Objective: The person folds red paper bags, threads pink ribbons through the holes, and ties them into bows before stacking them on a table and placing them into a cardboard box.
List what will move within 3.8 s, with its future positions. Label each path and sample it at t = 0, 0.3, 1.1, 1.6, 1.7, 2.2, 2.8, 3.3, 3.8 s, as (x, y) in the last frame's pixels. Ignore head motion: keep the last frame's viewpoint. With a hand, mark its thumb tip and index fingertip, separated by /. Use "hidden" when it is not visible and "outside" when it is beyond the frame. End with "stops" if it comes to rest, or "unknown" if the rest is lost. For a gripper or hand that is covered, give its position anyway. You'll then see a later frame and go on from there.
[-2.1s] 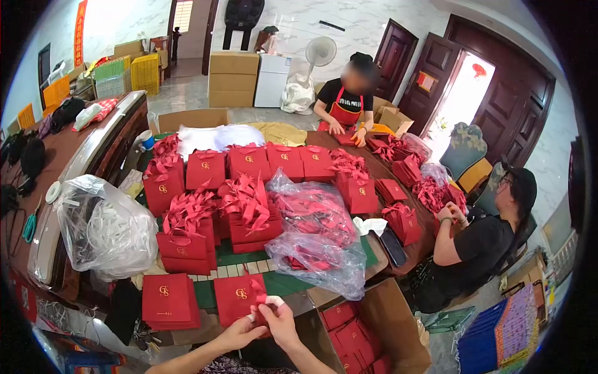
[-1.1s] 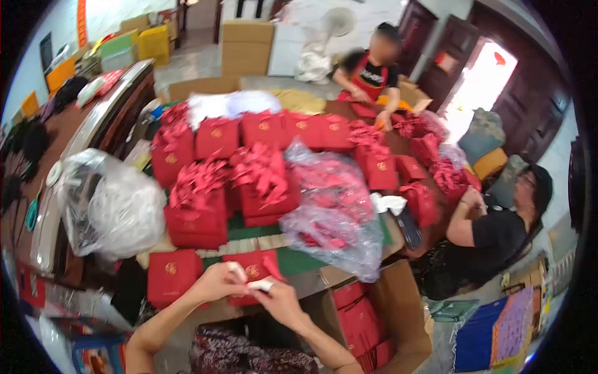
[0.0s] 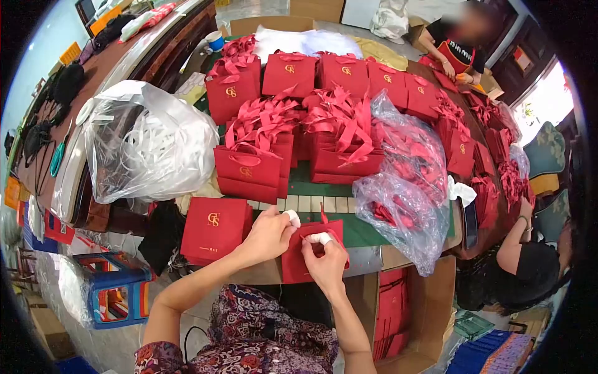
red paper gift bag: (312, 252) (314, 256) (316, 256) (317, 263) stops
pink satin ribbon: (326, 232) (326, 235) (325, 234) (320, 247) (323, 248) (314, 261) (328, 268) stops
left hand: (290, 230)/(293, 224) (295, 233)/(297, 229) (302, 241)/(304, 236) (306, 248)/(305, 237) (309, 253)/(308, 243) (309, 253)/(310, 247) (311, 236)/(306, 227) (320, 225)/(319, 218) (326, 229)/(326, 221)
right hand: (308, 241)/(311, 239) (310, 244)/(312, 243) (306, 244)/(311, 244) (318, 235)/(319, 229) (316, 239)/(317, 237) (313, 239)/(313, 241) (329, 223)/(334, 224) stops

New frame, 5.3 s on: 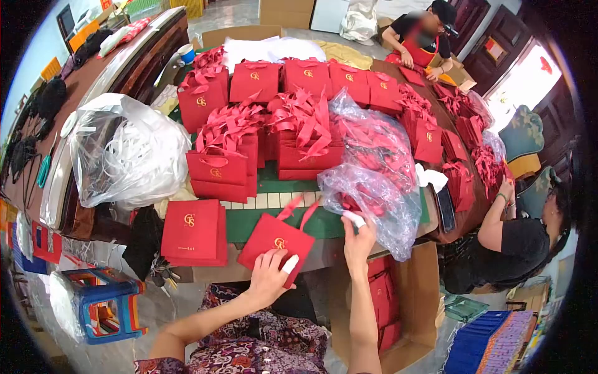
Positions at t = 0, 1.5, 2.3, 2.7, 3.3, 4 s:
red paper gift bag: (276, 249) (288, 258) (282, 255) (285, 257) (283, 242) (284, 237)
pink satin ribbon: (292, 206) (279, 209) (286, 214) (284, 212) (284, 209) (279, 205)
pink satin ribbon: (356, 210) (335, 225) (337, 219) (309, 239) (318, 226) (318, 230)
left hand: (291, 285)/(298, 259) (295, 240)/(298, 233) (303, 253)/(303, 247) (302, 249)/(299, 243) (301, 239)/(299, 228) (285, 255)/(290, 258)
right hand: (347, 219)/(349, 213) (306, 240)/(309, 236) (305, 246)/(303, 243) (317, 222)/(317, 220) (327, 232)/(321, 230) (296, 267)/(304, 250)

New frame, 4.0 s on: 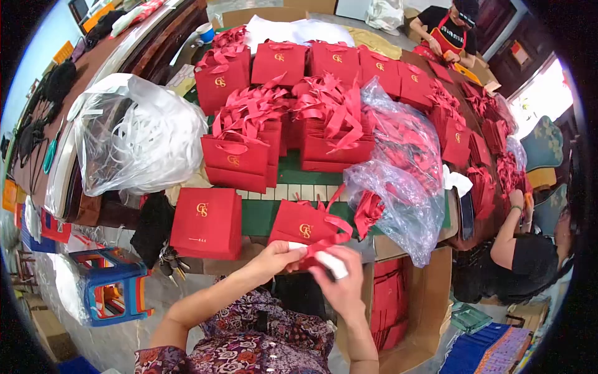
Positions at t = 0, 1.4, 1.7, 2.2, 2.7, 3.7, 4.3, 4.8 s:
red paper gift bag: (303, 234) (301, 246) (306, 248) (310, 251) (313, 249) (318, 246) (311, 259) (313, 260)
pink satin ribbon: (340, 230) (339, 228) (344, 227) (348, 230) (348, 227) (345, 218) (337, 266) (329, 256)
left hand: (303, 253)/(307, 256) (291, 219)/(292, 214) (296, 224)/(295, 220) (296, 225)/(297, 220) (297, 227)/(297, 223) (297, 231)/(294, 223) (305, 247)/(304, 237) (306, 245)/(303, 230)
right hand: (314, 269)/(324, 252) (304, 228)/(308, 224) (306, 233)/(312, 230) (310, 236)/(316, 234) (309, 236)/(314, 232) (305, 234)/(309, 224) (310, 231)/(313, 233) (308, 224)/(308, 226)

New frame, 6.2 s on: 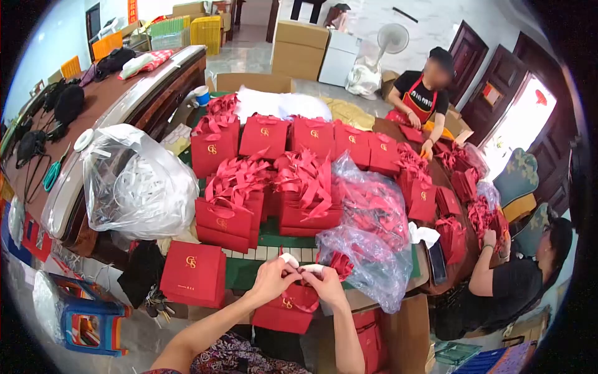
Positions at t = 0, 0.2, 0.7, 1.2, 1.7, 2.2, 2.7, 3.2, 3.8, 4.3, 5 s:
red paper gift bag: (287, 305) (289, 301) (286, 313) (285, 234) (290, 240) (306, 231) stops
red paper gift bag: (191, 270) (191, 270) (191, 270) (191, 270) (191, 270) (191, 270) (193, 273) (214, 268) (277, 297) (275, 299) (272, 305)
pink satin ribbon: hidden (293, 275) (299, 273) (286, 202) (296, 216) (305, 207) (305, 210) hidden hidden hidden hidden
pink satin ribbon: (307, 306) (308, 301) (309, 276) (286, 208) (293, 225) (309, 217) stops
pink satin ribbon: hidden hidden hidden hidden hidden hidden hidden hidden hidden (341, 279) (319, 272)
left hand: (300, 275)/(294, 268) (296, 276)/(285, 254) (282, 320)/(272, 292) (266, 233)/(259, 215) (276, 238)/(273, 229) (297, 233)/(277, 217) (188, 267)/(177, 247) (203, 284)/(193, 259) (274, 320)/(278, 301) (283, 293)/(281, 273) (281, 295)/(279, 281)
right hand: (303, 273)/(299, 270) (312, 272)/(308, 269) (323, 251)/(321, 247) (315, 277)/(314, 270) (325, 254)/(339, 237) (299, 262)/(310, 240) (246, 281)/(257, 272) (231, 288)/(245, 276) (332, 304)/(331, 296) (344, 299)/(343, 295) (297, 295)/(300, 293)

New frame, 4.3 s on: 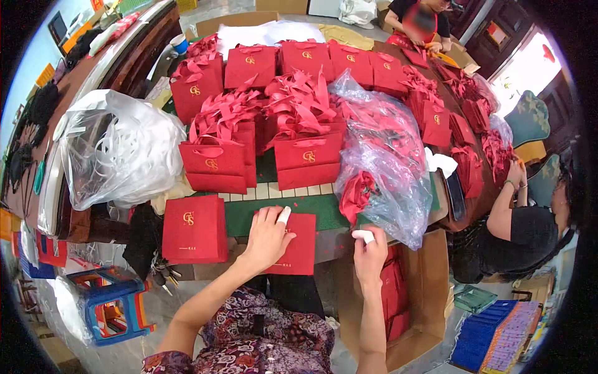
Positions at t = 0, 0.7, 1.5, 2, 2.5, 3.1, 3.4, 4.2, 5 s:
red paper gift bag: (283, 243) (281, 251) (283, 257) (283, 254) (277, 253) (277, 256) (271, 253) (276, 244) (276, 244)
pink satin ribbon: (355, 213) (329, 206) (319, 209) (304, 227) (310, 241) (310, 239) (309, 244) (289, 227) (285, 228)
left hand: (291, 235)/(286, 211) (288, 237)/(285, 221) (288, 235)/(290, 229) (293, 234)/(290, 225) (294, 246)/(296, 238) (293, 241)/(291, 234) (280, 229)/(276, 222) (277, 238)/(283, 230) (263, 258)/(265, 257)
right hand: (360, 237)/(359, 232) (307, 236)/(309, 233) (297, 236)/(307, 233) (314, 217)/(317, 211) (305, 230)/(303, 226) (311, 203)/(312, 200) (330, 227)/(334, 226) (287, 250)/(287, 243) (270, 250)/(266, 244)

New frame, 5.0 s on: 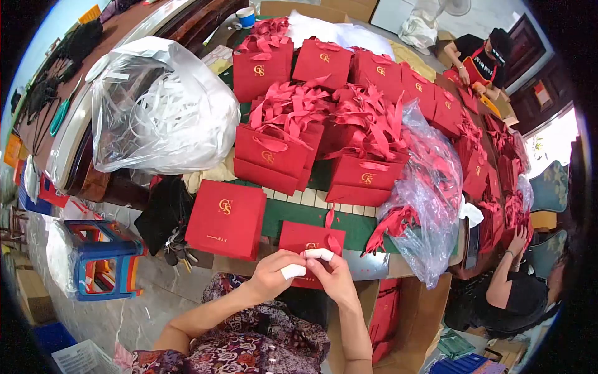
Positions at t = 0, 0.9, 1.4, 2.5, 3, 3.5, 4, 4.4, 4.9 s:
red paper gift bag: (309, 254) (308, 258) (314, 260) (317, 262) (311, 272) (316, 271) stops
pink satin ribbon: (328, 243) (317, 243) (320, 247) (322, 255) (324, 283) (331, 284) (329, 269) (328, 269) (332, 275)
left hand: (298, 268)/(302, 269) (291, 239)/(294, 224) (295, 236)/(295, 232) (309, 249)/(307, 237) (311, 254)/(319, 252) (319, 262)/(321, 252) (305, 234)/(306, 225) (318, 228)/(311, 218) (326, 231)/(324, 222)
right hand: (307, 261)/(304, 254) (309, 239)/(310, 234) (307, 243)/(310, 239) (325, 244)/(324, 235) (320, 245)/(318, 244) (324, 251)/(320, 250) (351, 217)/(350, 216) (332, 222)/(339, 223) (336, 232)/(335, 224)

